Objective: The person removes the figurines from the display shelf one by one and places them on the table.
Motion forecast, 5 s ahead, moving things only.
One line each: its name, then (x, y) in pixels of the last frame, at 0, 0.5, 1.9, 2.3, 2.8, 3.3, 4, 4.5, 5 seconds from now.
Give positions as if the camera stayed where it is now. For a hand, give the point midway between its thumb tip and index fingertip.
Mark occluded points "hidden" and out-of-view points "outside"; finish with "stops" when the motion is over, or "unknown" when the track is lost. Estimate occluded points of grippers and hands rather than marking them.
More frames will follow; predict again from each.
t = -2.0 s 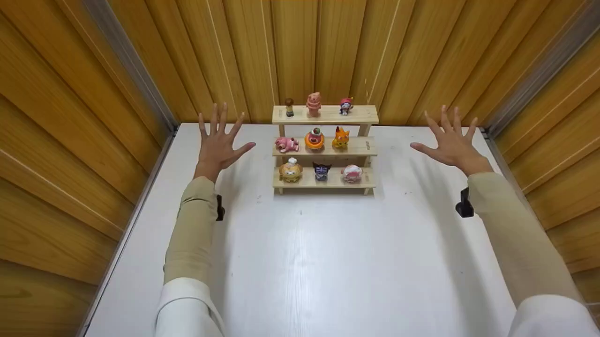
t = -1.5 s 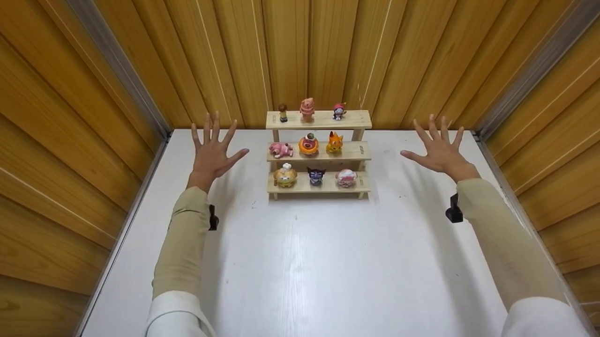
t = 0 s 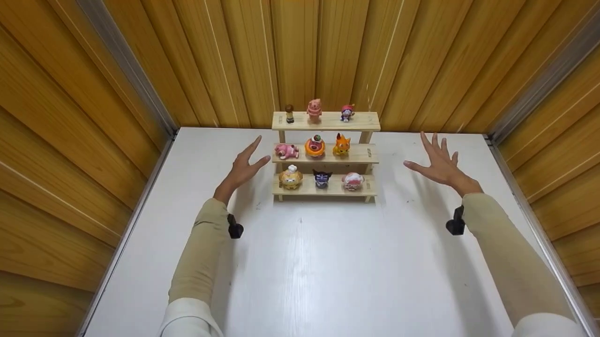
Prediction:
small white figurine with red-pink hood: (347, 113) (347, 113) (347, 113) (347, 113) (347, 113) (347, 114) (349, 113) (360, 117) (367, 122)
left hand: (270, 149) (276, 154) (280, 153) stops
right hand: (419, 151) (412, 151) (382, 117) (372, 111) (355, 115) (351, 116) (352, 118) (363, 122) (370, 128)

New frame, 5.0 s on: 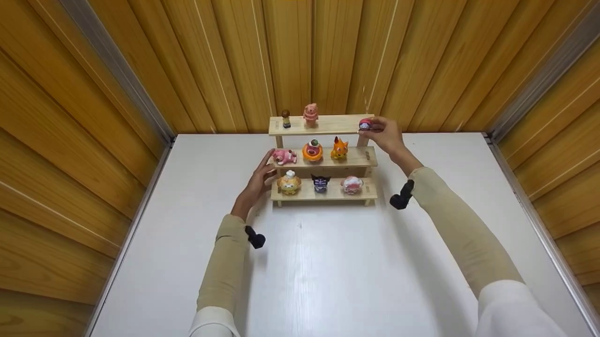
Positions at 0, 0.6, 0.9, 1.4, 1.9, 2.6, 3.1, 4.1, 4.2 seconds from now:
small white figurine with red-pink hood: (365, 124) (361, 133) (356, 140) (348, 151) (337, 163) (318, 187) (310, 201) (294, 218) (294, 219)
right hand: (368, 131) (364, 138) (358, 146) (351, 156) (340, 170) (320, 193) (312, 208) (297, 225) (296, 226)

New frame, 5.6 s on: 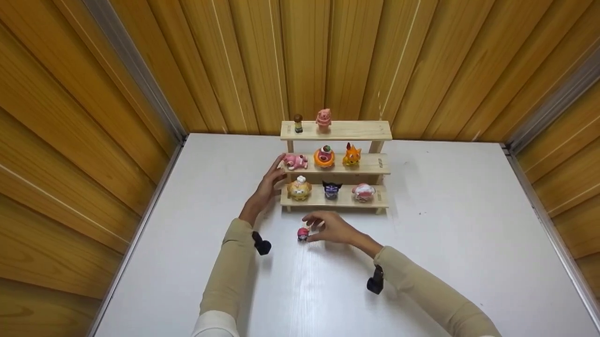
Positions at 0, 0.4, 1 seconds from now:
right hand: (310, 234) (313, 224) (336, 177)

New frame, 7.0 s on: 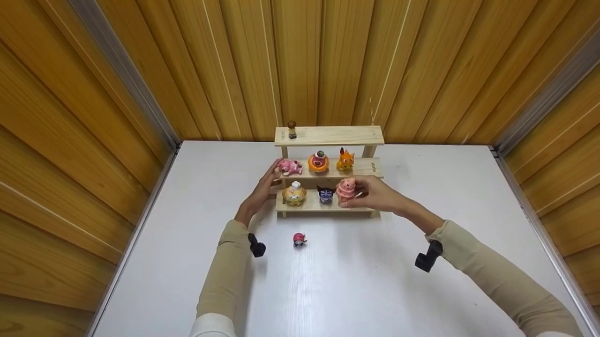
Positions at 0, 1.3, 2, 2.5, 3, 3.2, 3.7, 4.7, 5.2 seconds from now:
standing pink pig figurine: hidden (334, 226) (332, 234) (327, 237) stops

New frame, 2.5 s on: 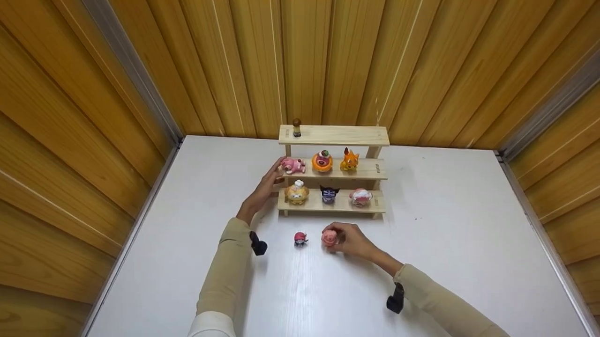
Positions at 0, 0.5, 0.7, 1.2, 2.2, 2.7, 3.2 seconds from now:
right hand: (330, 245) (325, 245) (325, 245) (335, 241) (345, 219) (333, 197) (320, 173)

